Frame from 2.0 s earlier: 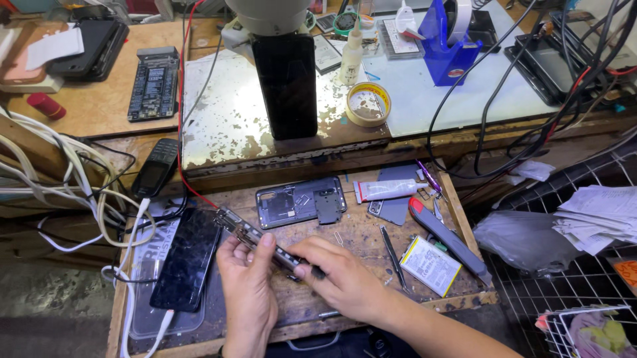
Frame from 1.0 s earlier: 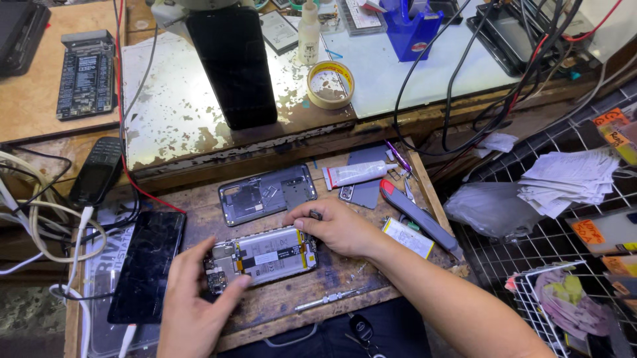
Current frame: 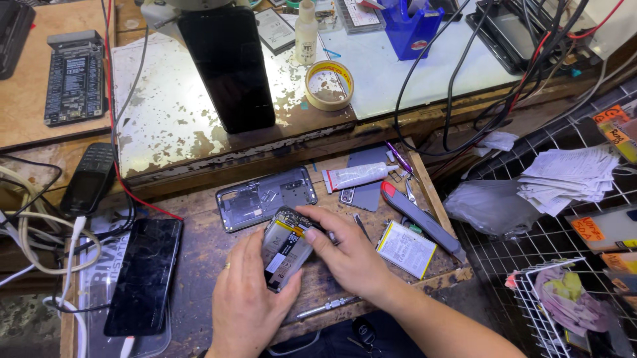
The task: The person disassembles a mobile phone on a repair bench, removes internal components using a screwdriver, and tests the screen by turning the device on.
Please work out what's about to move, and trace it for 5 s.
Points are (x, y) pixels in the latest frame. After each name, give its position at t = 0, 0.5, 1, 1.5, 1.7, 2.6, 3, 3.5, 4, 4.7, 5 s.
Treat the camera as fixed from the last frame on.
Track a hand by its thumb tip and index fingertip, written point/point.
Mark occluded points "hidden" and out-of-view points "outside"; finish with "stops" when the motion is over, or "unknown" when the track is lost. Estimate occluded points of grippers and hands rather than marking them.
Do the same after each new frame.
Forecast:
opened phone with exposed battery: (284, 251) (291, 255) (292, 255) (293, 258) (294, 260) (294, 261) (291, 260) (292, 260) (272, 268) stops
left hand: (299, 275)/(259, 228) (311, 281)/(265, 235) (305, 276)/(264, 241) (306, 278)/(264, 243) (308, 278)/(266, 244) (308, 282)/(267, 247) (310, 288)/(263, 238) (302, 288)/(267, 237) (280, 296)/(265, 234) (279, 300)/(282, 241) (275, 301)/(275, 250)
right hand: (306, 232)/(297, 210) (300, 228)/(293, 211) (301, 229)/(299, 225) (305, 234)/(299, 227) (304, 233)/(299, 226) (304, 235)/(298, 226) (302, 233)/(294, 229) (299, 230)/(294, 231) (332, 220)/(324, 207) (355, 218)/(357, 212) (343, 246)/(338, 226)

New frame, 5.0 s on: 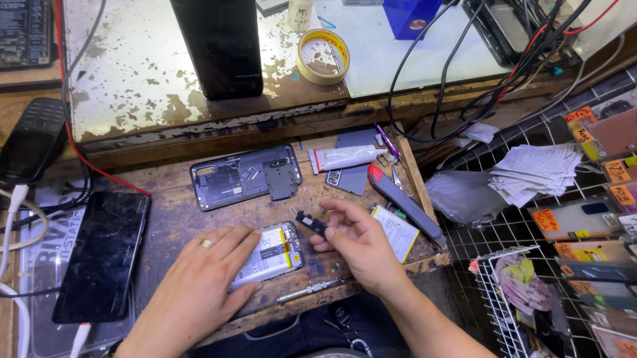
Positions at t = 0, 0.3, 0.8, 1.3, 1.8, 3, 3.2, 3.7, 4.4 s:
opened phone with exposed battery: (254, 257) (248, 257) (239, 263) stops
small black speaker module: (313, 224) (310, 231) (324, 207) (293, 242) (288, 247) (289, 249) (289, 248) (288, 243) hidden
left hand: (255, 288)/(256, 233) (262, 278)/(253, 239) (293, 270)/(279, 236) (283, 280)/(273, 233) (268, 287)/(272, 258) (273, 286)/(274, 262) (273, 285)/(273, 262) (267, 287)/(281, 253) (268, 287)/(280, 263)
right hand: (328, 231)/(323, 210) (321, 235)/(314, 228) (321, 225)/(330, 181) (301, 247)/(291, 222) (295, 246)/(280, 225) (294, 246)/(286, 228) (294, 246)/(286, 227) (292, 247)/(282, 227) (299, 258)/(285, 235)

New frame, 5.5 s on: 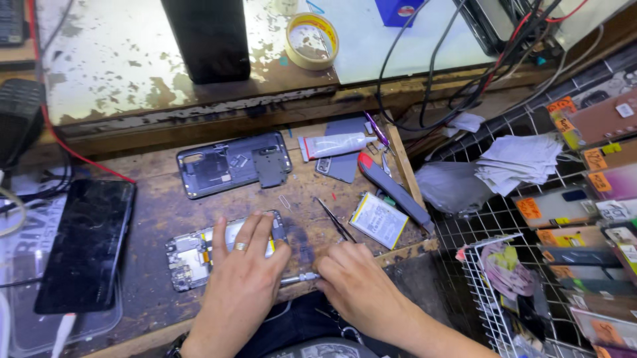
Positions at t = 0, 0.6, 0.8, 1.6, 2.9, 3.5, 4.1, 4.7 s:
silver precision screwdriver: (304, 277) (359, 148) (328, 143) (283, 186) (311, 135) (195, 234) (189, 239) (193, 247)
black motherboard cover plate: (271, 167) (271, 167) (271, 167) (267, 157) (275, 159) (196, 261) (189, 263) (184, 265)
left hand: (277, 266)/(279, 249) (236, 200)/(231, 189) (235, 193)/(233, 187) (213, 177)/(211, 168) (220, 189)/(218, 181) (182, 308)/(169, 289) (196, 316)/(173, 289) (215, 320)/(183, 283)
right hand: (321, 288)/(317, 273) (370, 170)/(361, 156) (336, 175)/(329, 157) (291, 180)/(283, 162) (286, 149)/(288, 132) (194, 252)/(188, 237) (186, 254)/(182, 236) (198, 257)/(183, 240)

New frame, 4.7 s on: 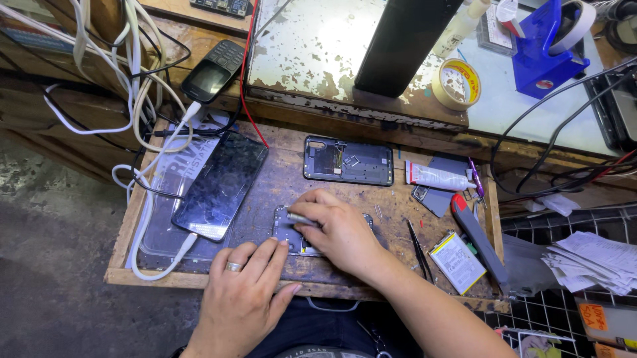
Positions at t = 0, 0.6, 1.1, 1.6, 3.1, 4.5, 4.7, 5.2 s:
silver precision screwdriver: (303, 220) (290, 230) (414, 157) (419, 174) (398, 195) (324, 202) (319, 206) hidden
black motherboard cover plate: (287, 232) (287, 227) (302, 234) stops
left hand: (297, 288)/(283, 246) (299, 290)/(284, 246) (298, 231)/(290, 221) (296, 188)/(291, 196) (336, 212)/(340, 220) (294, 227)/(308, 208) (292, 228)/(307, 208) (312, 253)/(300, 219)
right hand: (298, 230)/(291, 211) (301, 237)/(289, 217) (402, 165)/(398, 158) (413, 179)/(409, 169) (399, 201)/(422, 162) (322, 212)/(324, 179) (320, 215)/(319, 191) (311, 203)/(322, 199)

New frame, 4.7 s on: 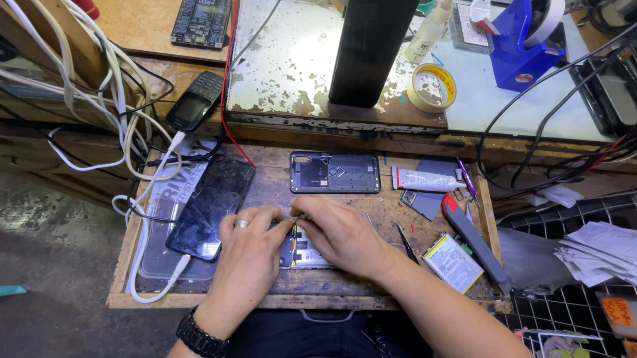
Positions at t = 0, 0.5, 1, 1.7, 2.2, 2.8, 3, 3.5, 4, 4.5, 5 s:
silver precision screwdriver: (298, 218) hidden hidden hidden hidden (340, 182) (357, 169) (337, 185) (332, 190) (328, 189) (321, 191)
left hand: (277, 241)/(290, 220) (298, 264)/(284, 231) (304, 272)/(282, 232) (275, 216)/(278, 212) (276, 206)/(276, 206) (276, 201)/(271, 202) (268, 195)/(260, 194) (285, 217)/(287, 217) (298, 221)/(291, 220) (296, 219)/(289, 219) (290, 230)/(285, 223)
right hand: (301, 226)/(296, 203) (289, 215)/(300, 210) (293, 222)/(294, 214) (297, 217)/(296, 209) (295, 221)/(292, 212) (325, 195)/(329, 182) (347, 179)/(354, 165) (337, 190)/(352, 142) (328, 197)/(337, 153) (325, 198)/(332, 158) (317, 201)/(327, 160)

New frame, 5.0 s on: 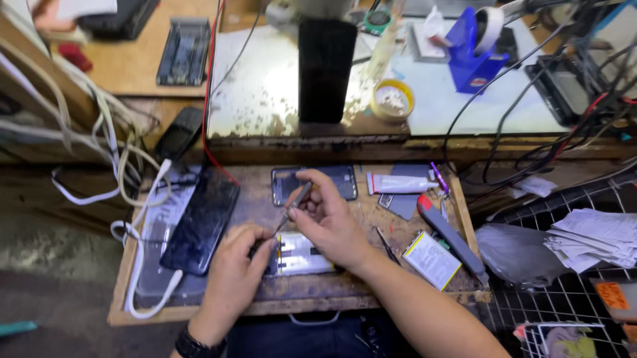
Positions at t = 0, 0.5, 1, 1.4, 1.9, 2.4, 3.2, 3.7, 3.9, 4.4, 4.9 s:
silver precision screwdriver: (293, 207) (260, 229) (252, 241) (246, 251) hidden hidden hidden (359, 168) (363, 159) (359, 174) (359, 178)
left hand: (270, 246)/(265, 240) (255, 253)/(252, 246) (239, 270)/(251, 254) (240, 272)/(250, 254) (275, 298)/(259, 267) (275, 296)/(261, 275) (275, 298)/(258, 265) (274, 249)/(270, 231) (278, 216)/(277, 209) (288, 214)/(285, 213) (266, 211)/(256, 217)
right hand: (291, 216)/(295, 178) (265, 237)/(258, 206) (260, 251)/(249, 227) (255, 260)/(243, 247) (256, 264)/(255, 252) (246, 267)/(240, 254) (260, 258)/(256, 247) (369, 161)/(380, 138) (367, 161)/(380, 134) (361, 175)/(372, 148) (361, 177)/(371, 149)

